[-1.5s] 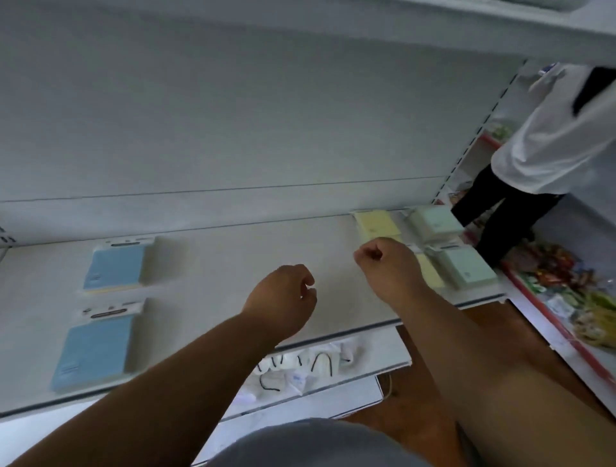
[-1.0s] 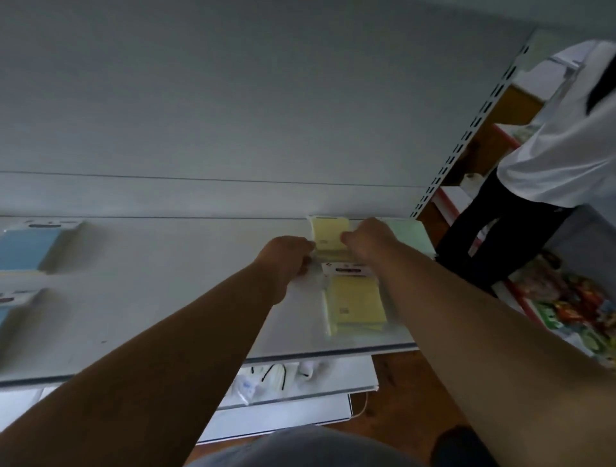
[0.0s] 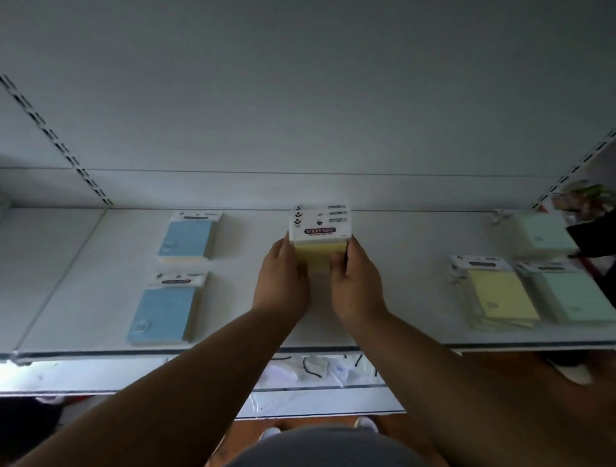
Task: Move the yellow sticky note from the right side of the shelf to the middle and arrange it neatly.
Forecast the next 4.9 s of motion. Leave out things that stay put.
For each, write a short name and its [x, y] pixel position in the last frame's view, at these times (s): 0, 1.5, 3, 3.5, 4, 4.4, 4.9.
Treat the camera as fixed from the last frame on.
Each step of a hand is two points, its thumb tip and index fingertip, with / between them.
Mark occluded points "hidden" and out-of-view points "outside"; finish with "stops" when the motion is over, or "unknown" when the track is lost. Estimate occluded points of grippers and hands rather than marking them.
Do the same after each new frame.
small yellow sticky note stack: [320, 241] [329, 239] [332, 232] stops
large yellow sticky note stack: [499, 294] [499, 294] [499, 294] [499, 294] [499, 294] [499, 294] [485, 290]
left hand: [298, 267]/[297, 241] [314, 262]/[299, 258] [315, 254]/[300, 247] [310, 238]/[310, 245] [309, 233]/[300, 227] [395, 279]/[396, 275] [457, 298]/[459, 309]
right hand: [335, 252]/[338, 233] [344, 269]/[365, 269] [352, 250]/[369, 260] [350, 233]/[349, 237] [367, 232]/[364, 239] [444, 276]/[443, 256] [475, 282]/[498, 266]

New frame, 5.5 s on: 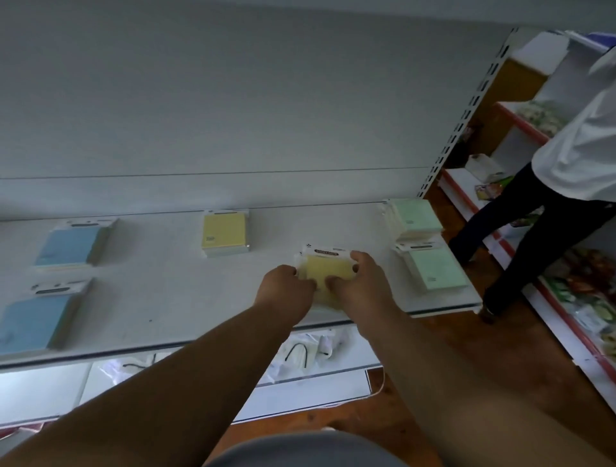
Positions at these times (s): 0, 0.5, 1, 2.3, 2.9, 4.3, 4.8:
large yellow sticky note stack: [325, 273] [223, 282] [230, 284] [226, 294] [226, 293] [224, 296] [227, 298]
left hand: [312, 283]/[305, 292] [196, 301]/[193, 272] [194, 307]/[200, 293] [203, 325]/[185, 319] [203, 326]/[185, 326] [188, 291]/[188, 314] unknown
right hand: [326, 275]/[349, 250] [219, 295]/[236, 269] [230, 297]/[244, 271] [243, 326]/[258, 334] [244, 324]/[262, 328] [253, 280]/[254, 302] [252, 234]/[246, 247]

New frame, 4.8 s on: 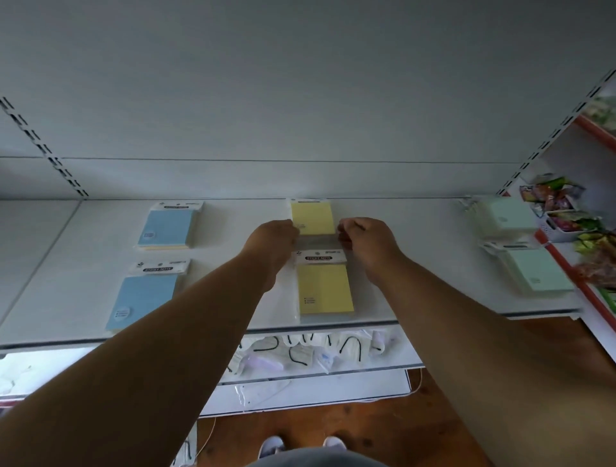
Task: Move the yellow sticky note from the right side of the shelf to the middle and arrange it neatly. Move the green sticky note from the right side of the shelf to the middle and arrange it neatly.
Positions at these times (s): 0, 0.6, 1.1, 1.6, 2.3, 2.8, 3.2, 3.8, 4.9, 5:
thick green sticky note stack: [505, 216] [505, 216] [505, 216] [505, 216] [505, 216] [503, 211] [457, 220] [435, 225] [432, 214] [432, 213]
right hand: [346, 224]/[339, 237] [354, 226]/[345, 237] [345, 270]/[345, 281] [362, 264]/[360, 279] [518, 212]/[517, 205] [508, 208]/[509, 213] [465, 220]/[467, 206] [446, 250]/[449, 213] [453, 203]/[455, 219] [469, 212]/[462, 221]

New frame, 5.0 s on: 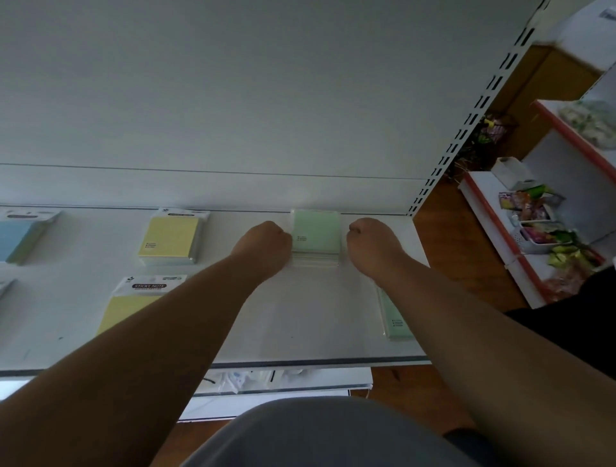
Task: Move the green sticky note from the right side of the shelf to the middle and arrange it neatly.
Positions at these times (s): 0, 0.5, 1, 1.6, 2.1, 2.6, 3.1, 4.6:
green sticky note stack: [395, 318] [395, 318] [395, 318] [395, 318] [395, 318] [400, 311] [342, 310] [332, 322]
left hand: [281, 244]/[280, 250] [300, 259]/[285, 257] [277, 244]/[281, 236] [302, 233]/[305, 243] [331, 280]/[336, 285] [377, 304]/[371, 317] [321, 323]/[333, 305] [303, 346]/[309, 309]
right hand: [353, 235]/[352, 244] [334, 265]/[350, 266] [362, 238]/[355, 240] [338, 226]/[337, 240] [399, 270]/[393, 258] [408, 288]/[413, 300] [361, 301]/[354, 288] [344, 339]/[348, 311]

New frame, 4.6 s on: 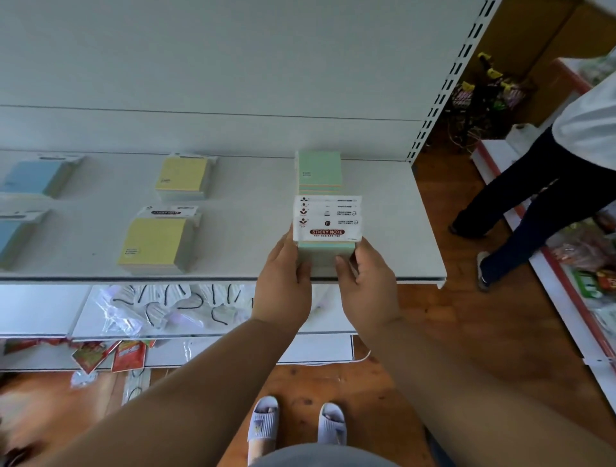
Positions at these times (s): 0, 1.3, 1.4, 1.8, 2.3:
left hand: [301, 261]/[307, 230] [302, 265]/[287, 267] stops
right hand: [337, 255]/[342, 233] [339, 270]/[355, 274] [339, 269]/[354, 274] [338, 268]/[353, 271] [347, 263]/[354, 268]

